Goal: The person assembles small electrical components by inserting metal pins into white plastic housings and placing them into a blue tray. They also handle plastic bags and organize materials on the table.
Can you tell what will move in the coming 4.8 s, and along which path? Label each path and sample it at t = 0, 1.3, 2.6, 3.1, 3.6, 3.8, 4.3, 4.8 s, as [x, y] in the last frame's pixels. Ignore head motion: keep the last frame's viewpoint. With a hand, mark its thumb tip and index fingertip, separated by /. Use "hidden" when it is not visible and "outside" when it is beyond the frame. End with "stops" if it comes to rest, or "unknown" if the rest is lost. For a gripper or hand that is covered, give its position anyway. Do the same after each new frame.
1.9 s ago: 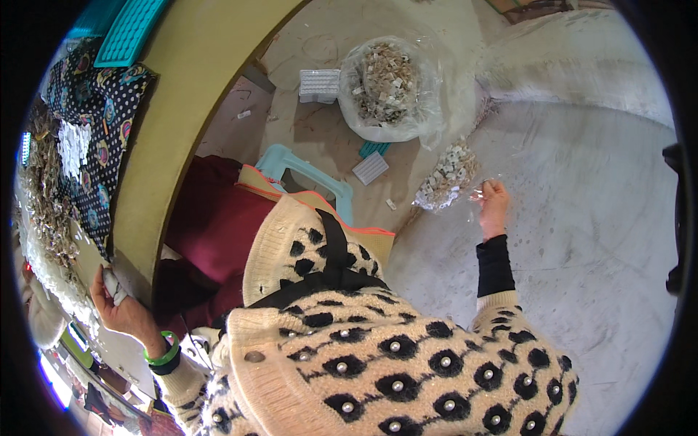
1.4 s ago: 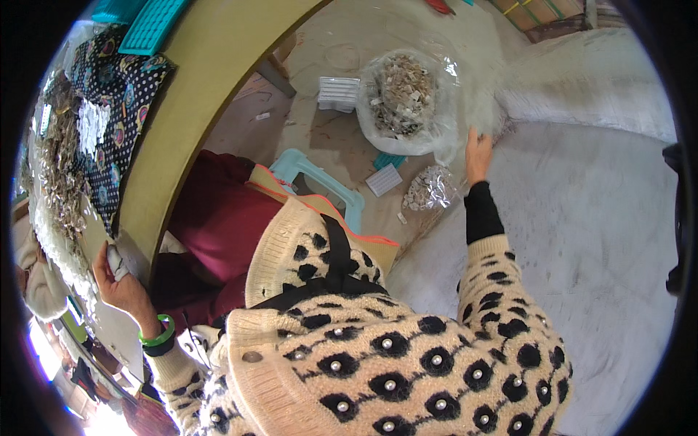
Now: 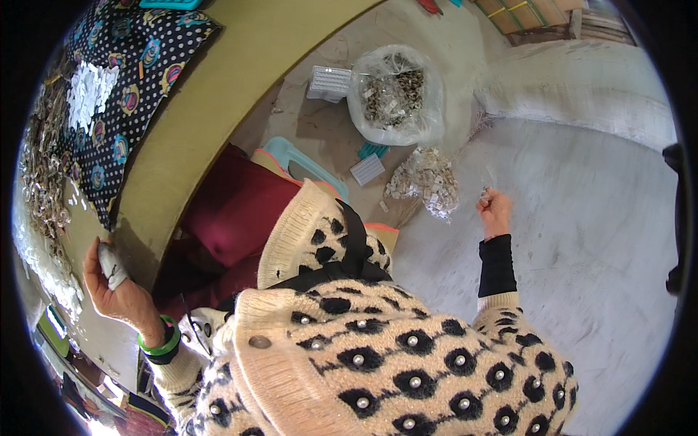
clear plastic bag filled with assembled components: [426, 182] [404, 196] hidden hidden hidden hidden hidden hidden
left hand: [105, 253]/[93, 239] [131, 257]/[116, 247] [124, 314]/[113, 317] stops
right hand: [488, 186]/[489, 190] [409, 175]/[407, 179] unknown

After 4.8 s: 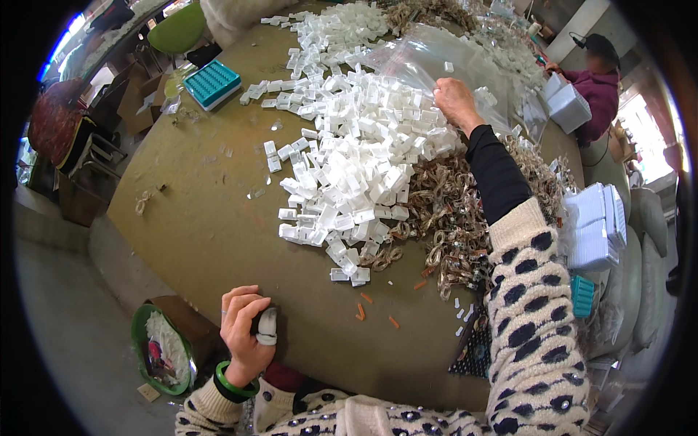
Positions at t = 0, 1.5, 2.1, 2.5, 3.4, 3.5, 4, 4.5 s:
empty clear plastic zip bag: [436, 69] [464, 54] [207, 378] [167, 434] outside outside outside outside
left hand: [270, 311]/[266, 301] [266, 302]/[265, 293] [199, 293]/[221, 278] [128, 366]/[166, 312] [142, 418]/[116, 368] [126, 399]/[107, 353] [160, 404]/[136, 359] [158, 382]/[137, 366]
right hand: [433, 91]/[440, 93] [411, 36]/[412, 54] [249, 357]/[248, 344] [172, 373]/[147, 300] [156, 407]/[137, 371] [153, 404]/[146, 387] [135, 409]/[117, 358] [146, 400]/[138, 383]

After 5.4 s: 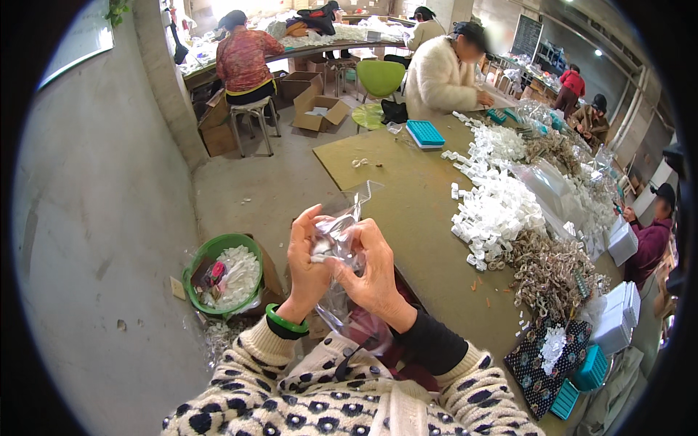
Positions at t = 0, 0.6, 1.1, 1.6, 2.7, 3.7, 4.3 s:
empty clear plastic zip bag: [349, 262] [362, 280] [359, 292] [347, 296] [319, 249] [358, 299] [362, 300]
left hand: [333, 239]/[322, 211] [333, 235]/[340, 225] [327, 228]/[335, 258] [351, 246]/[351, 234] [274, 256]/[280, 248] [281, 321]/[303, 322] [265, 272]/[296, 294]
right hand: [339, 252]/[348, 240] [365, 222]/[371, 214] [368, 234]/[362, 263] [361, 241]/[363, 231] [391, 230]/[377, 240] [437, 252]/[425, 264] [456, 273]/[447, 283]

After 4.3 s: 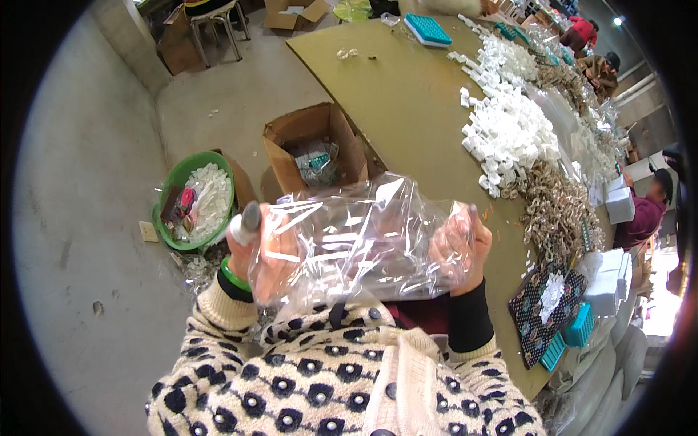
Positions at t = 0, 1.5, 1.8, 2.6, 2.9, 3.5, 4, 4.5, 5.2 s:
empty clear plastic zip bag: [360, 240] [380, 136] [399, 136] [406, 133] [409, 125] [399, 109] [399, 109] [391, 105] [396, 99]
left hand: [223, 216]/[269, 242] [408, 125]/[397, 62] [423, 149]/[437, 93] [374, 139]/[396, 98] [380, 143]/[402, 131] [380, 100]/[407, 71] [347, 64]/[336, 53] [351, 68]/[352, 60] [340, 73]/[344, 76]
right hand: [474, 203]/[465, 215] [350, 237]/[344, 219] [394, 151]/[397, 132] [463, 131]/[432, 133] [413, 127]/[416, 123] [401, 125]/[416, 119] [403, 108]/[410, 97] [369, 123]/[372, 92] [367, 117]/[375, 91]

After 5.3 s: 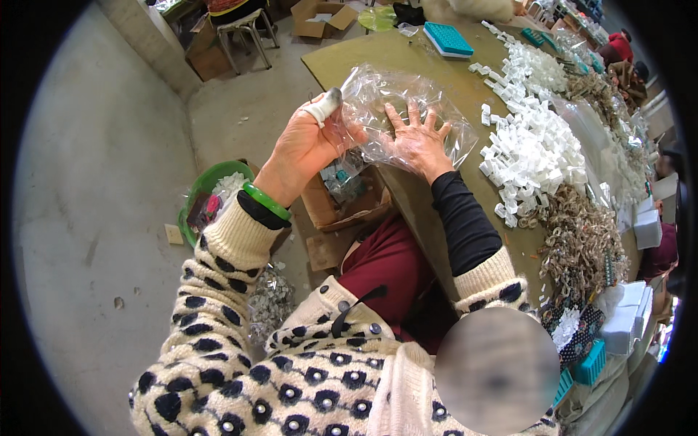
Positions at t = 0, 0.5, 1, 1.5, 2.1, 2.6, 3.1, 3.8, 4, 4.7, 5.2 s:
empty clear plastic zip bag: [406, 118] [409, 119] [410, 120] [395, 123] [395, 115] [413, 111] [429, 128] [419, 125] [415, 124] [421, 119] [423, 112]
left hand: [327, 94]/[336, 99] [335, 126]/[351, 129] [337, 115]/[360, 114] [310, 111]/[318, 112] [388, 117]/[400, 103] [380, 107]/[428, 83] [397, 129]/[442, 118] [378, 134]/[432, 126] [380, 135]/[432, 124] [395, 133]/[428, 127] [398, 92]/[426, 83]

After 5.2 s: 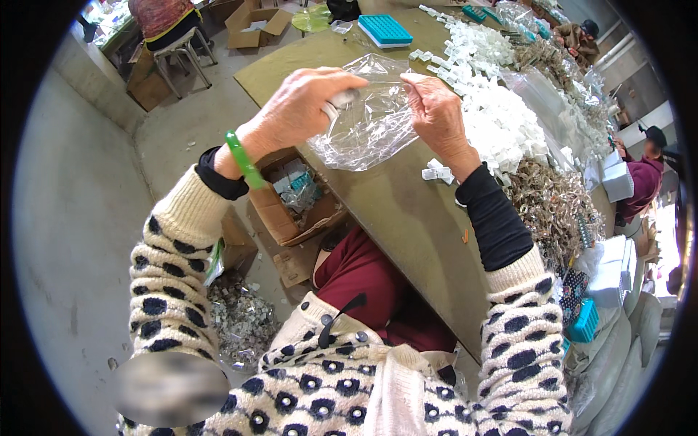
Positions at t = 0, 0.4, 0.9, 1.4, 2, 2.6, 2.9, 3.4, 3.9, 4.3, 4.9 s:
left hand: [335, 100]/[364, 84] [318, 105]/[309, 84] [316, 95]/[328, 67] [317, 157]/[338, 156] [328, 99]/[338, 82] [427, 206]/[436, 199] [415, 160]/[425, 154] [405, 163]/[424, 150] [414, 230]/[431, 217] [401, 227]/[418, 216] [390, 224]/[408, 212]
right hand: [407, 90]/[403, 80] [396, 119]/[381, 98] [392, 152]/[387, 151] [379, 116]/[392, 95] [391, 89]/[392, 85] [454, 293]/[453, 285] [437, 346]/[438, 339] [487, 362]/[493, 356] [585, 342]/[587, 338] [576, 328]/[589, 312] [577, 327]/[588, 312]

